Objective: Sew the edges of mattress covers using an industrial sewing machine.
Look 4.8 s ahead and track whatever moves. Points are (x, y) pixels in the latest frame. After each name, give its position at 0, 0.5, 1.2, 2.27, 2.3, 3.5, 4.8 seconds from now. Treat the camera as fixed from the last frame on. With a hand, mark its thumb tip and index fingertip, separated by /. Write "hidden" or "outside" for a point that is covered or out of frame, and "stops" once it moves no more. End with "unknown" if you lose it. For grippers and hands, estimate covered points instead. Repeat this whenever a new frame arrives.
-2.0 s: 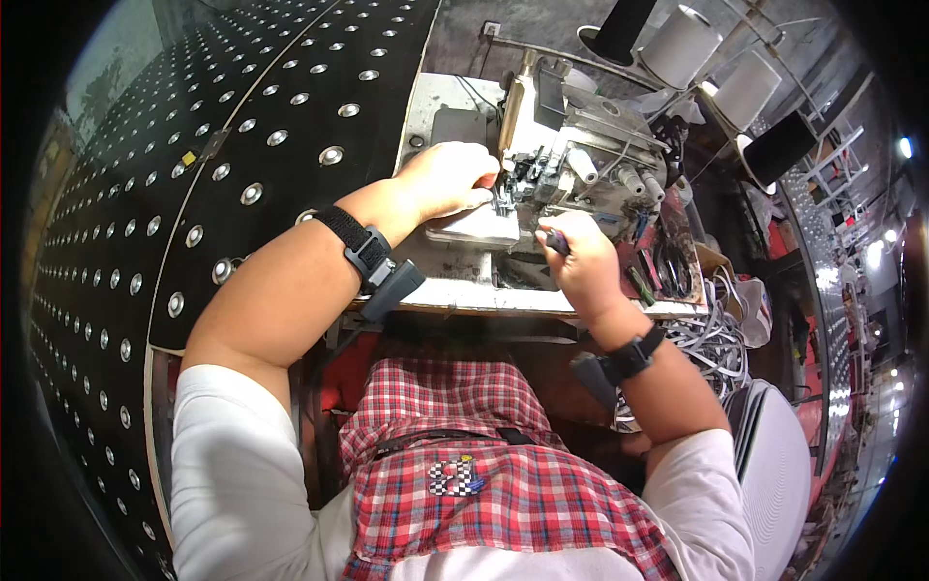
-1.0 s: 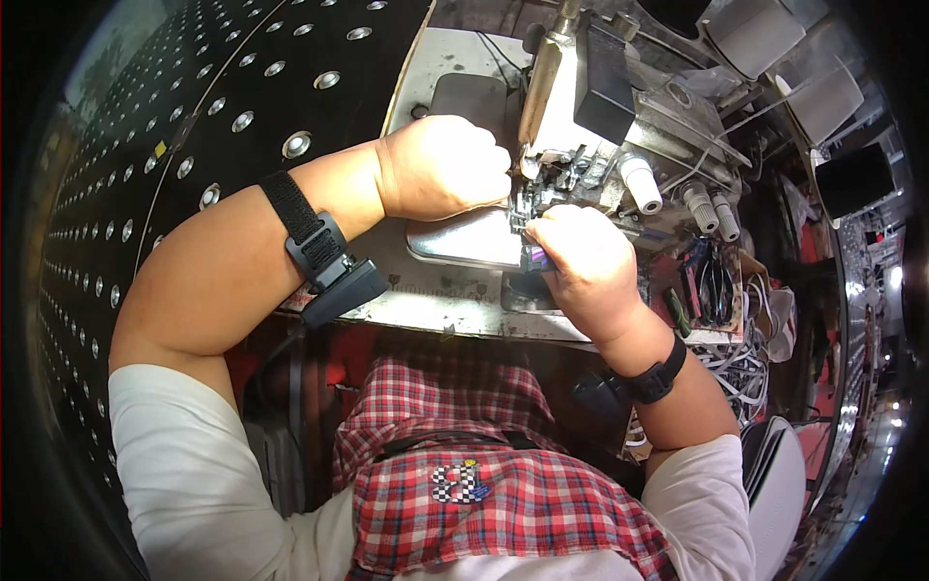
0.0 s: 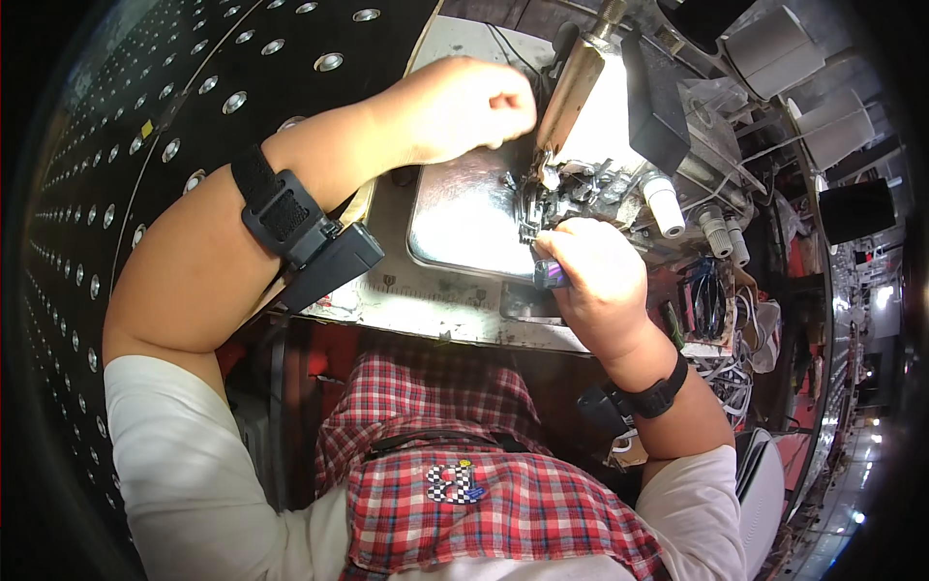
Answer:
purple lighter: (550, 273) (548, 266) (543, 268) (540, 256) (541, 256) (486, 247) (515, 251)
metal presser foot arm: (530, 222) (530, 222) (530, 222) (530, 222) (530, 222) (490, 193) (495, 202)
left hand: (524, 123)/(518, 127) (565, 73)/(549, 98) (566, 35)/(560, 55) (544, 51)/(527, 69) (545, 51)/(528, 69) (542, 47)/(525, 67) (505, 188)/(471, 207)
right hand: (557, 268)/(548, 243) (551, 261)/(543, 241) (553, 260)/(545, 244) (555, 257)/(545, 243) (557, 258)/(546, 243) (511, 247)/(500, 232) (516, 243)/(504, 230)

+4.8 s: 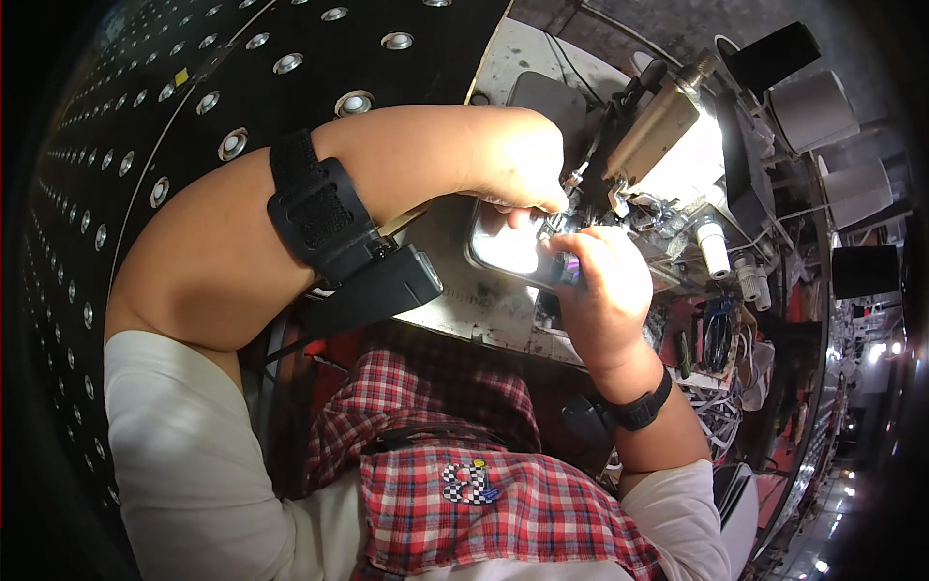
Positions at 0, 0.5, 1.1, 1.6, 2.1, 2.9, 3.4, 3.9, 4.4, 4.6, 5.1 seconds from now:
purple lighter: (566, 267) (560, 265) (580, 275) (601, 287) (551, 405) (494, 395) (524, 334) (557, 310) (561, 308) (560, 306) (543, 338)
round gray ribbed cover: hidden hidden hidden hidden hidden (69, 346) (203, 336) (255, 279) (262, 272) stops
metal presser foot arm: (557, 218) (560, 211) (578, 228) (586, 230) hidden hidden hidden hidden hidden hidden hidden
left hand: (567, 205)/(528, 218) (666, 56)/(641, 78) (611, 77)/(589, 86) (646, 57)/(621, 70) unknown
right hand: (566, 260)/(561, 246) (563, 269)/(562, 252) (586, 278)/(584, 261) (600, 286)/(604, 273) (527, 401)/(552, 407) (465, 400)/(459, 388) (476, 331)/(470, 322) (523, 302)/(510, 286) (527, 302)/(517, 288) (526, 300)/(517, 285) (511, 329)/(504, 332)

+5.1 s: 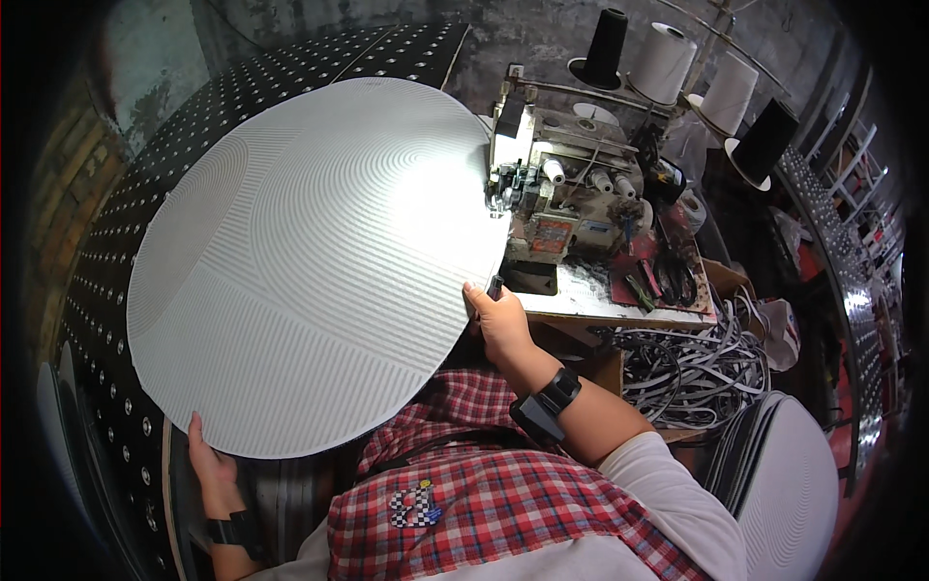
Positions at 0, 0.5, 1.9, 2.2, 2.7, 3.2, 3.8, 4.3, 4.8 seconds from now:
purple lighter: (495, 288) (492, 288) (488, 306) stops
right hand: (469, 282)/(469, 292) (468, 285)/(469, 294) (460, 308)/(463, 318) stops

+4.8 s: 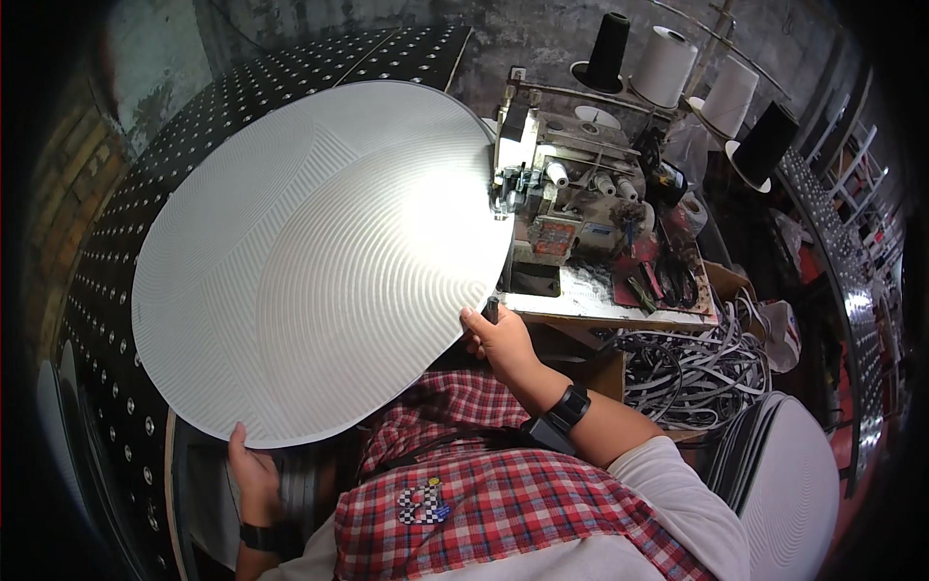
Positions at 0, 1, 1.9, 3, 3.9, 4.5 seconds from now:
purple lighter: (491, 309) (489, 313) (489, 312) (492, 315) (623, 339) (496, 307)
gray fabric trim strip: (524, 267) (524, 267) (524, 267) (524, 267) (561, 334) (490, 326)
left hand: (236, 427)/(236, 408) (274, 440)/(285, 424) (265, 435)/(271, 419) (247, 427)/(255, 409) (266, 429)/(276, 414) (302, 408)/(309, 400)
right hand: (465, 310)/(469, 320) (462, 316)/(464, 323) (462, 315)/(465, 322) (468, 313)/(467, 321) (617, 348)/(625, 345) (510, 339)/(501, 320)

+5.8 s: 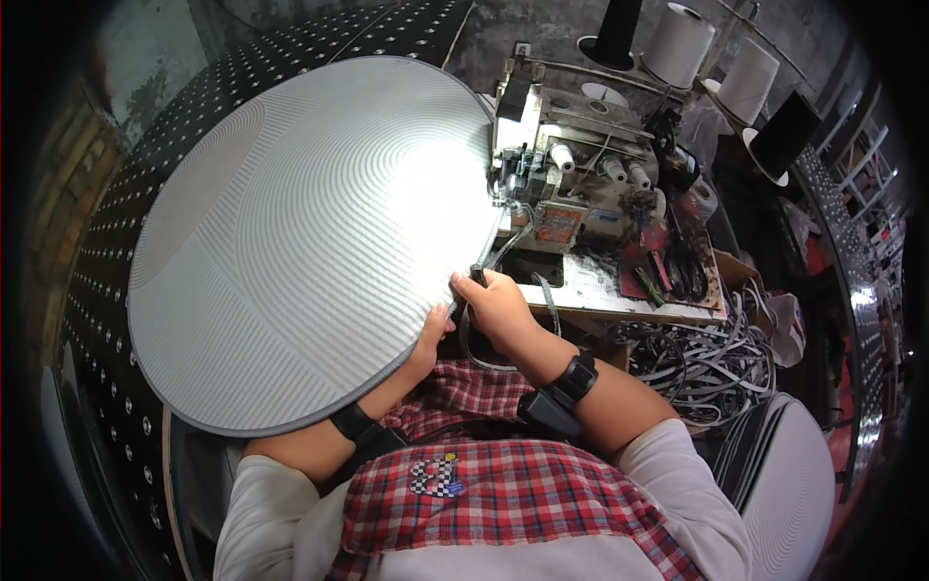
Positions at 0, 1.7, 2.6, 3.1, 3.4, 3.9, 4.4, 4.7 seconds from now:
purple lighter: (478, 276) hidden (514, 267) (461, 181) (463, 180) (450, 143) (383, 133) (366, 110)
round gray ribbed cover: (311, 244) (296, 179) (298, 181) (305, 177) (305, 176) (296, 176) (276, 220) (334, 248)
gray fabric trim strip: (546, 298) (719, 341) hidden hidden hidden hidden hidden hidden
left hand: (438, 309)/(444, 314) (385, 260)/(390, 276) (440, 160)/(442, 155) (441, 169)/(448, 159) (439, 163)/(443, 160) (411, 142)/(425, 132) (225, 317)/(234, 327) (192, 342)/(190, 324)
right hand: (457, 274)/(452, 287) (854, 326)/(855, 324) (528, 285)/(531, 272) (471, 167)/(453, 184) (471, 165)/(454, 181) (433, 144)/(450, 142) (369, 159)/(390, 138) (383, 132)/(378, 95)

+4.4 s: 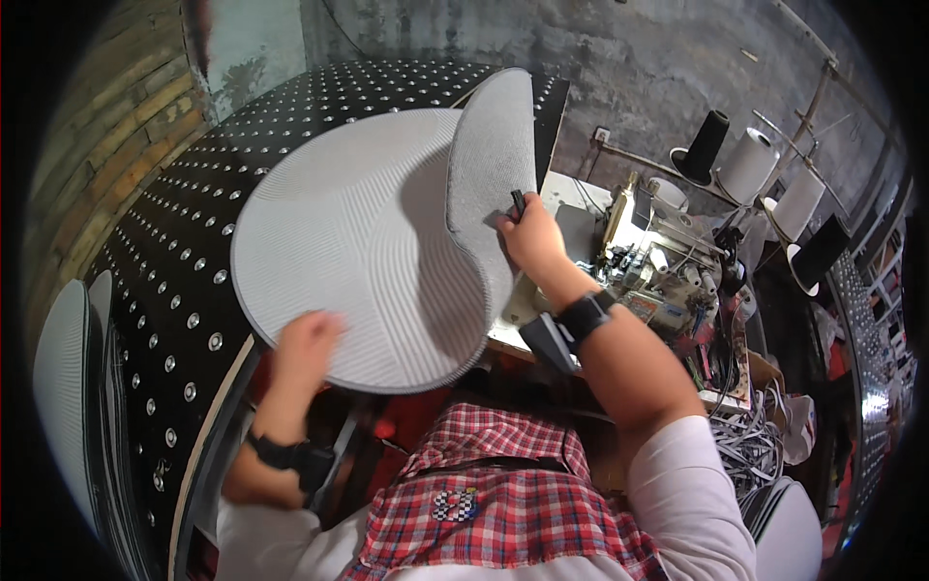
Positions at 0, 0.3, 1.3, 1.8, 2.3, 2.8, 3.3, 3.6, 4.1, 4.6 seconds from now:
purple lighter: (518, 203) (568, 199) hidden hidden hidden hidden (562, 334) (590, 329) (593, 326) (586, 335)
round gray ribbed cover: (385, 247) (442, 289) (778, 576) stops
round gray ribbed cover: (60, 378) (60, 378) hidden hidden (133, 368) (446, 301) (435, 300) (453, 293) stops
left hand: (335, 320)/(337, 331) (282, 331)/(281, 313) unknown
right hand: (504, 222)/(521, 209) (577, 220)/(577, 191) unknown

